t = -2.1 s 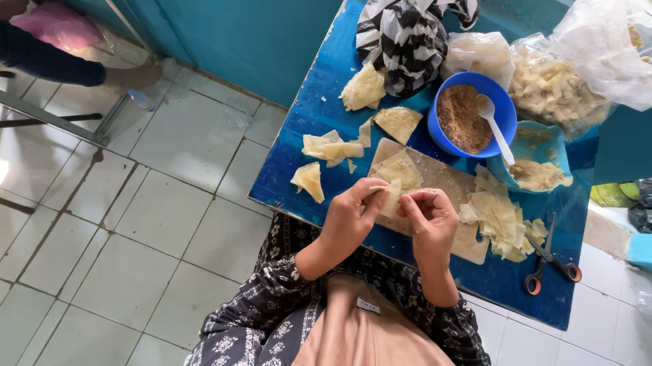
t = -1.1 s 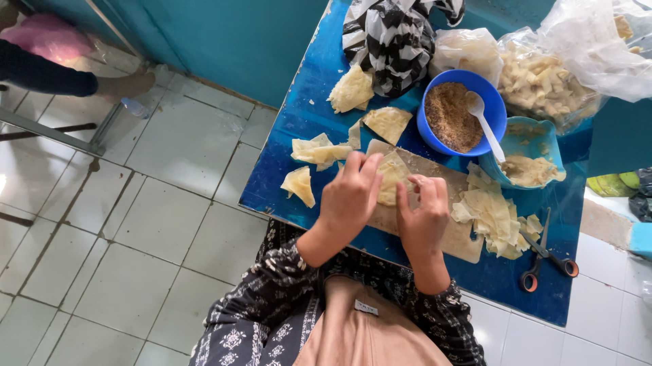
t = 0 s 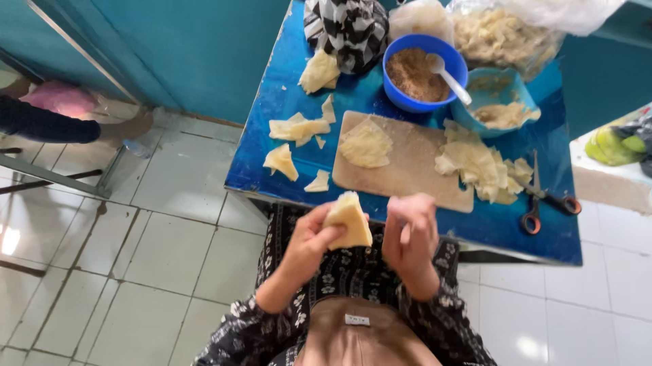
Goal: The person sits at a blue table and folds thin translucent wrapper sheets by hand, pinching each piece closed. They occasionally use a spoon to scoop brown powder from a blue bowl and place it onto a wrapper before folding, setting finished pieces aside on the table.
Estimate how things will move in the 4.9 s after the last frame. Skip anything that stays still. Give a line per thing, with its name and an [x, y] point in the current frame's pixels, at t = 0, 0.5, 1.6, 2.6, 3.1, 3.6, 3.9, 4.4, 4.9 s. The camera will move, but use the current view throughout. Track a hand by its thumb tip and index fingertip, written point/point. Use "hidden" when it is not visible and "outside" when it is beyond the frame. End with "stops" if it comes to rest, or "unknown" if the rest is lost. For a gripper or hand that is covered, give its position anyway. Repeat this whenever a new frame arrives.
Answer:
stack of triangular wrapper sheets: [348, 222] [363, 238] [333, 248] [336, 264] [348, 205] [342, 196] [350, 186] [338, 175] [309, 129]
thin translucent wrapper sheet: hidden hidden [373, 258] [369, 244] [375, 175] [370, 164] stops
thin translucent wrapper sheet: hidden hidden hidden hidden hidden hidden hidden [426, 189] [434, 170]
left hand: [343, 224]/[355, 200] [358, 233]/[375, 231] [331, 244]/[332, 227] [342, 242]/[355, 244] [362, 183]/[356, 184] [320, 173]/[342, 165] [335, 177]/[349, 168] [350, 189]/[348, 166] [320, 126]/[308, 102]
right hand: [392, 206]/[395, 205] [357, 243]/[361, 238] [387, 249]/[385, 250] [385, 252]/[390, 245] [389, 169]/[389, 162] [387, 165]/[389, 160] [360, 226]/[369, 213] [446, 186]/[453, 183] [455, 172]/[463, 168]

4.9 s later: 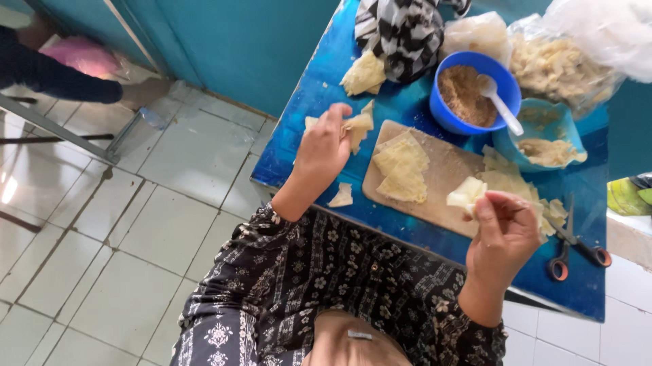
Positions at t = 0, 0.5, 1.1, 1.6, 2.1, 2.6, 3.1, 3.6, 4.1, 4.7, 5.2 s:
thin translucent wrapper sheet: [467, 194] [419, 210] [463, 185] [463, 185] [463, 185] [463, 185] [463, 185] [463, 185] [430, 204] [400, 191] [398, 189]
folded pale wrapper piece: hidden hidden [387, 208] [395, 241] [392, 228] [388, 225] [392, 219] [364, 182] [342, 148] stops
left hand: [350, 128]/[343, 101] [414, 217]/[417, 214] [390, 210]/[390, 200] [385, 234]/[408, 208] [375, 214]/[391, 215] [386, 227]/[395, 221] [383, 218]/[383, 203] [364, 188]/[368, 171] [396, 196]/[391, 168] [387, 198]/[382, 194] [345, 156]/[344, 141]
right hand: [484, 199]/[493, 196] [422, 223]/[427, 216] [431, 208]/[428, 202] [409, 237]/[401, 229] [410, 231]/[407, 222] [412, 231]/[414, 208] [411, 223]/[405, 217] [444, 211]/[443, 208] [453, 216]/[445, 210] [409, 199]/[414, 200] [400, 193]/[406, 186]

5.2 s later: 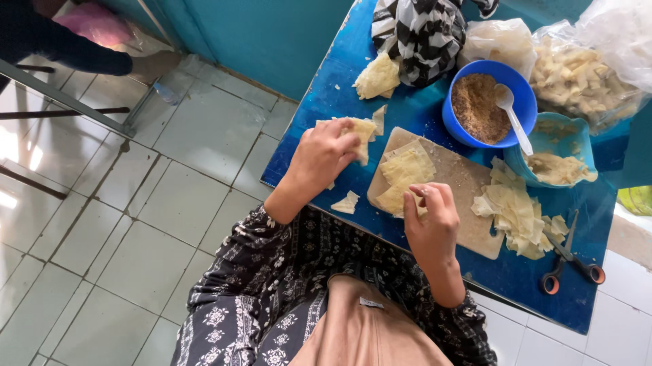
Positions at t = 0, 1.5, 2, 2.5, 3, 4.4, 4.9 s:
folded pale wrapper piece: [357, 145] [395, 124] [384, 171] [399, 249] [400, 274] [397, 208] [405, 208]
left hand: [355, 152]/[355, 138] [358, 131]/[357, 119] [379, 174]/[395, 158] [389, 255]/[398, 240] [365, 265]/[377, 273] [369, 205]/[362, 197] [374, 142]/[364, 113]
right hand: [407, 193]/[413, 187] [421, 105]/[418, 107] [402, 175]/[401, 161] [410, 251]/[412, 246] [409, 270]/[411, 270] [409, 196]/[418, 198] [536, 206]/[548, 179]

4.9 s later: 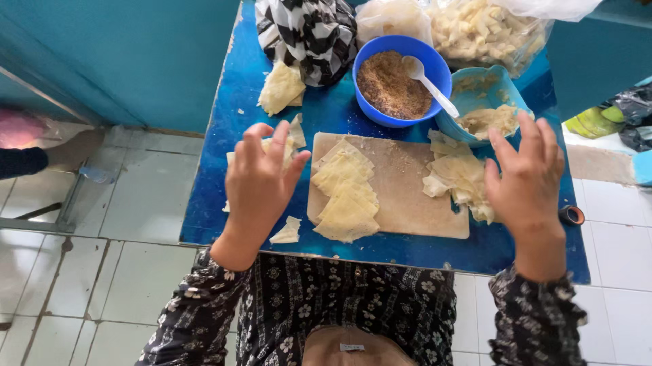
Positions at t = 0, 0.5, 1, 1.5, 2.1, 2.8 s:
left hand: [304, 155]/[283, 129] [298, 156]/[286, 143] [297, 157]/[287, 148] [305, 152]/[297, 143] [344, 230]/[348, 209] [354, 233]/[354, 219]
right hand: [489, 164]/[490, 135] [490, 155]/[489, 140] [491, 154]/[494, 147] [451, 187]/[450, 165] [402, 202]/[370, 182] [409, 192]/[363, 174]

